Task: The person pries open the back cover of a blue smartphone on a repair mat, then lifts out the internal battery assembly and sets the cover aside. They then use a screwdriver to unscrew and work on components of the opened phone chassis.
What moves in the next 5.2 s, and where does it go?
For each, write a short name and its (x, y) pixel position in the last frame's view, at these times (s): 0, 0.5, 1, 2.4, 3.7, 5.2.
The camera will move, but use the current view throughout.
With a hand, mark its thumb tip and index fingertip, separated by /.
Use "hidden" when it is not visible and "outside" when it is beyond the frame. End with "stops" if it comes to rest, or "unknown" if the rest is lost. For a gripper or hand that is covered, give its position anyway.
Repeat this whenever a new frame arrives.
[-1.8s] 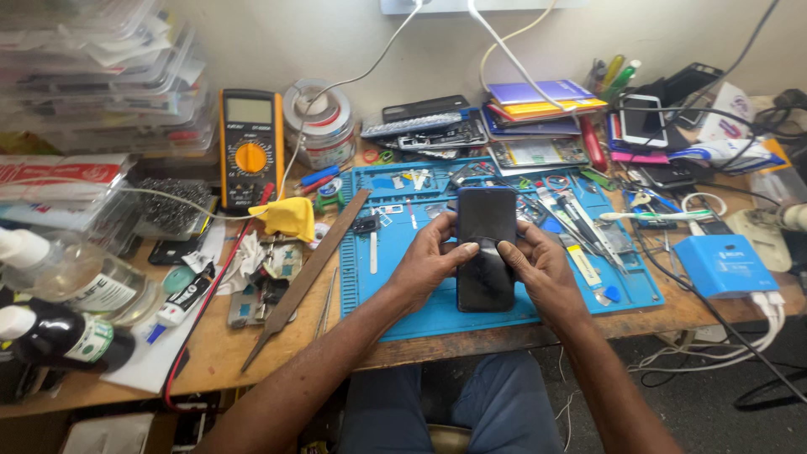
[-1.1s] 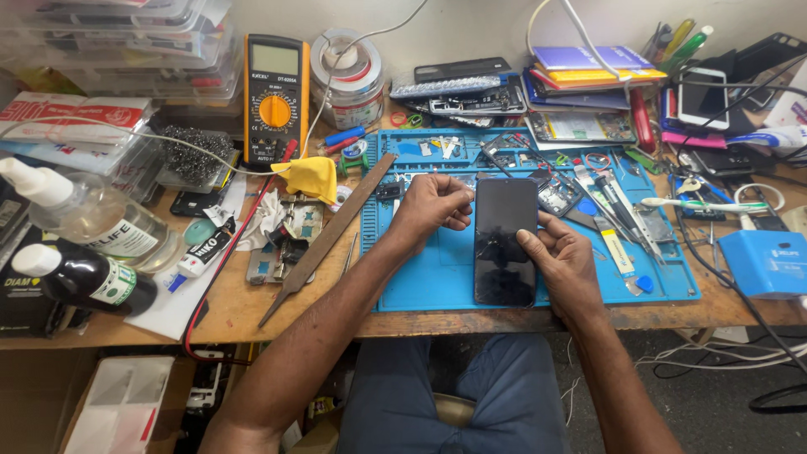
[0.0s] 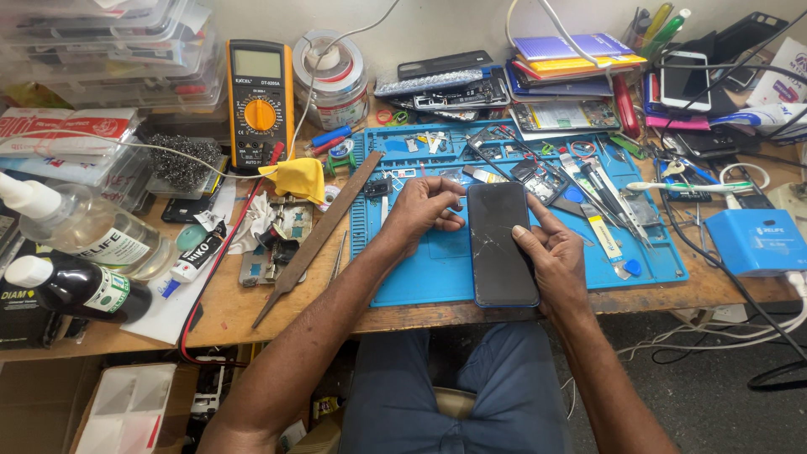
blue smartphone: (502, 245) (533, 246) (541, 245) (422, 216) (487, 217) (496, 217)
small blue pry pick: (632, 266) (632, 266) (632, 266) hidden (544, 270) (542, 262)
small SIM card tray: (463, 195) (453, 198) (439, 217) hidden hidden (432, 215)
left hand: (455, 198)/(463, 195) (443, 191)/(450, 189) (433, 212)/(428, 206) (404, 164)/(412, 163) (484, 173)/(462, 161) (505, 183)/(474, 165)
right hand: (516, 231)/(526, 195) (550, 229)/(558, 194) (560, 231)/(561, 200) (613, 254)/(612, 239) (542, 281)/(548, 258) (544, 272)/(546, 252)

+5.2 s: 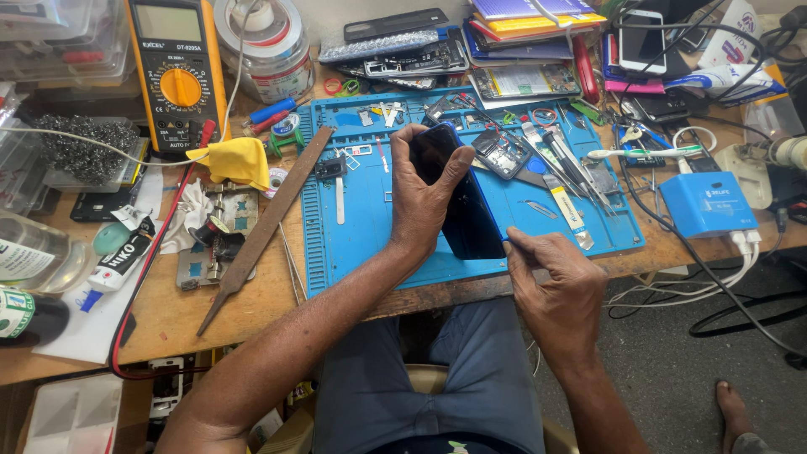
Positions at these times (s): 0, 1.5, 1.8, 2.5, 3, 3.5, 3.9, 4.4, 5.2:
blue smartphone: (459, 193) (461, 197) (463, 198) (468, 197) (483, 193) (491, 189) (491, 184) (493, 181) (488, 192)
small blue pry pick: (507, 240) (498, 209) (490, 182) (494, 154) (521, 181) (527, 184) (527, 172) (515, 161) (538, 166)
left hand: (467, 157)/(433, 138) (477, 162)/(441, 139) (481, 163)/(447, 138) (483, 173)/(455, 142) (507, 206)/(471, 146) (519, 209)/(480, 146) (520, 204)/(483, 143) (521, 197)/(486, 141) (513, 200)/(478, 145)
right hand: (510, 248)/(511, 227) (499, 218)/(504, 201) (494, 196)/(502, 178) (494, 166)/(504, 150) (526, 187)/(532, 162) (538, 193)/(536, 165) (541, 181)/(533, 159) (534, 175)/(523, 154) (551, 175)/(557, 153)

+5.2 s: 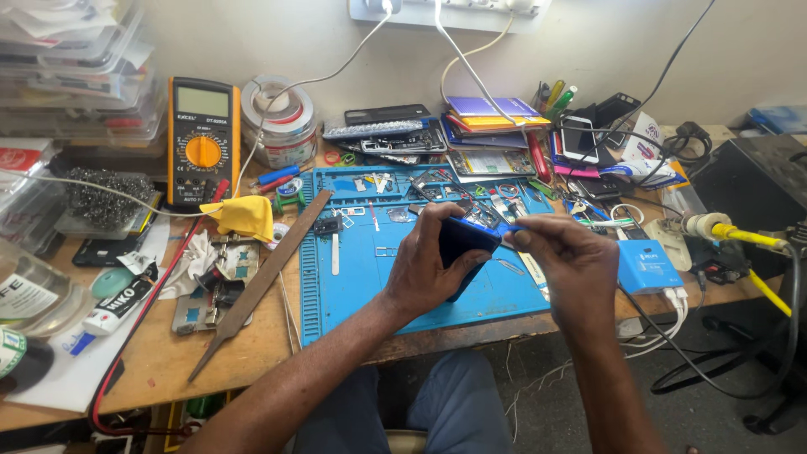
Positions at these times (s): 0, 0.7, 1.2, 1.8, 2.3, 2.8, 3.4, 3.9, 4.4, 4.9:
blue smartphone: (467, 250) (469, 250) (469, 248) (471, 248) (471, 246) (467, 245) (460, 256) (442, 255) (462, 268) (444, 288)
small blue pry pick: (507, 230) (503, 230) (502, 231) (502, 229) (499, 227) (476, 221) (550, 210) (497, 275) (545, 271) (508, 289)
left hand: (488, 257)/(458, 210) (488, 257)/(457, 211) (489, 257)/(461, 211) (490, 256)/(461, 211) (492, 254)/(463, 209) (489, 255)/(460, 210) (485, 269)/(450, 213) (468, 260)/(435, 212) (463, 274)/(468, 250) (463, 301)/(465, 280)
right hand: (518, 237)/(521, 219) (509, 241)/(512, 225) (513, 238)/(511, 222) (514, 237)/(512, 222) (507, 233)/(508, 220) (491, 230)/(489, 222) (559, 209)/(566, 186) (503, 281)/(505, 265) (546, 275)/(552, 262) (511, 294)/(514, 281)

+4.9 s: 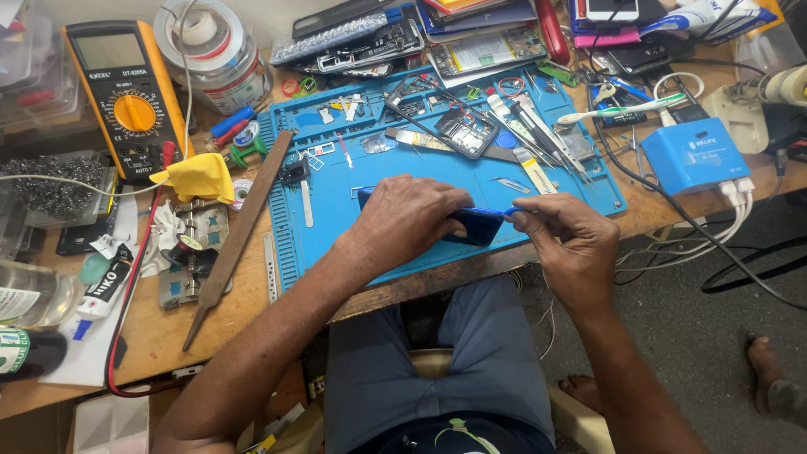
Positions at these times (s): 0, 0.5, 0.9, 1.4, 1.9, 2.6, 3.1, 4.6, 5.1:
blue smartphone: (439, 219) (440, 220) (439, 217) (441, 217) (467, 200) (439, 219) (436, 218) (448, 214) (446, 212)
small blue pry pick: (512, 212) (510, 216) (487, 211) hidden hidden hidden hidden (440, 196) (433, 195)
silver perforated tweezers: (270, 267) (270, 267) (270, 267) (272, 283) (275, 298) (262, 234) stops
left hand: (462, 231)/(463, 208) (463, 232)/(463, 209) (467, 231)/(467, 207) (408, 229)/(425, 193) (304, 239)/(289, 215) (425, 218)/(422, 180) (426, 211)/(423, 197) (434, 211)/(431, 192) (437, 208)/(436, 188)
right hand: (516, 217)/(518, 201) (513, 220)/(519, 206) (497, 215)/(494, 203) (496, 212)/(485, 199) (533, 203)/(528, 197) (487, 213)/(480, 199) (476, 212)/(467, 201) (451, 199)/(441, 185) (444, 195)/(436, 183)

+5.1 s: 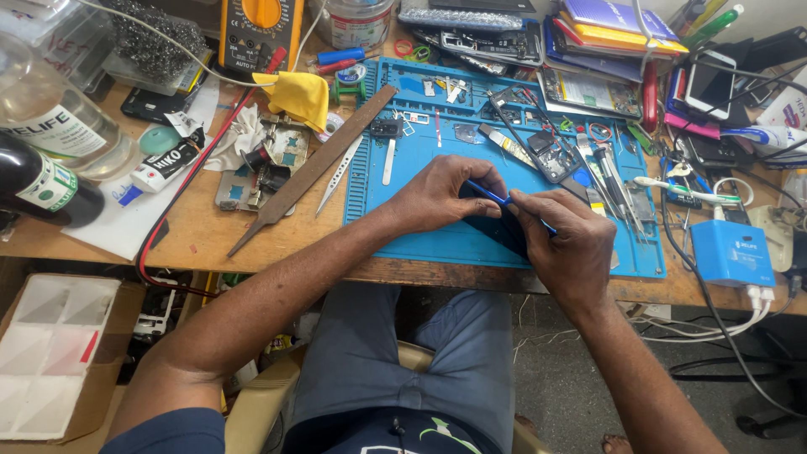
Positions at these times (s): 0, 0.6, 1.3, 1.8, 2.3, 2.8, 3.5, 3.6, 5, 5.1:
right hand: (517, 204)/(516, 190) (518, 203)/(515, 191) (516, 201)/(517, 188) (517, 201)/(516, 187) (520, 197)/(522, 182) (522, 204)/(522, 189) (514, 201)/(515, 187) (513, 200)/(515, 188) (505, 192)/(502, 181) (504, 192)/(503, 184)

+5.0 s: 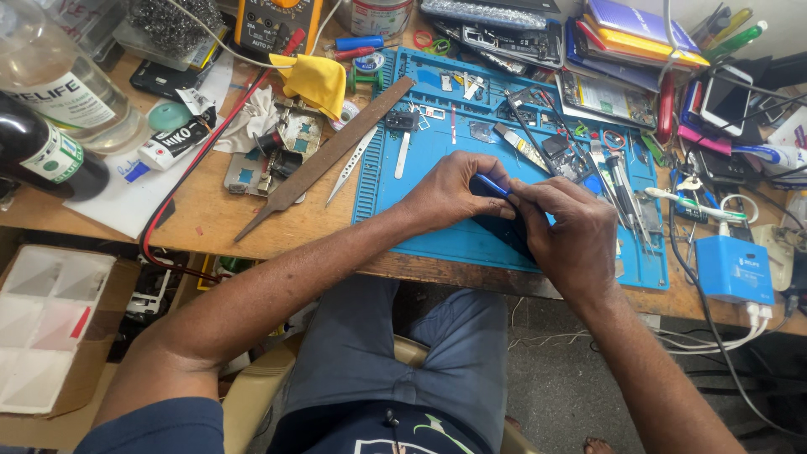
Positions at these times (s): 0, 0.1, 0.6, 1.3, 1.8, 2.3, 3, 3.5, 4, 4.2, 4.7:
blue smartphone: (508, 214) (507, 213) (505, 211) (502, 212) (513, 219) (510, 202) (507, 203) (516, 181) (514, 164) (510, 167) (493, 163)
left hand: (510, 214)/(507, 193) (512, 213)/(510, 193) (513, 213)/(508, 193) (510, 209)/(501, 189) (498, 209)/(491, 191) (497, 185)/(496, 167) (495, 187)/(495, 168) (526, 162)/(548, 83) (512, 193)/(506, 126) (506, 190)/(499, 126) (498, 187)/(497, 115)
right hand: (517, 193)/(515, 183) (515, 194)/(515, 185) (512, 189)/(513, 178) (509, 177)/(508, 158) (583, 227)/(576, 211) (558, 255)/(549, 227) (554, 250)/(541, 212) (533, 228)/(510, 179) (499, 213)/(508, 161) (501, 207)/(505, 159) (517, 185)/(508, 150)

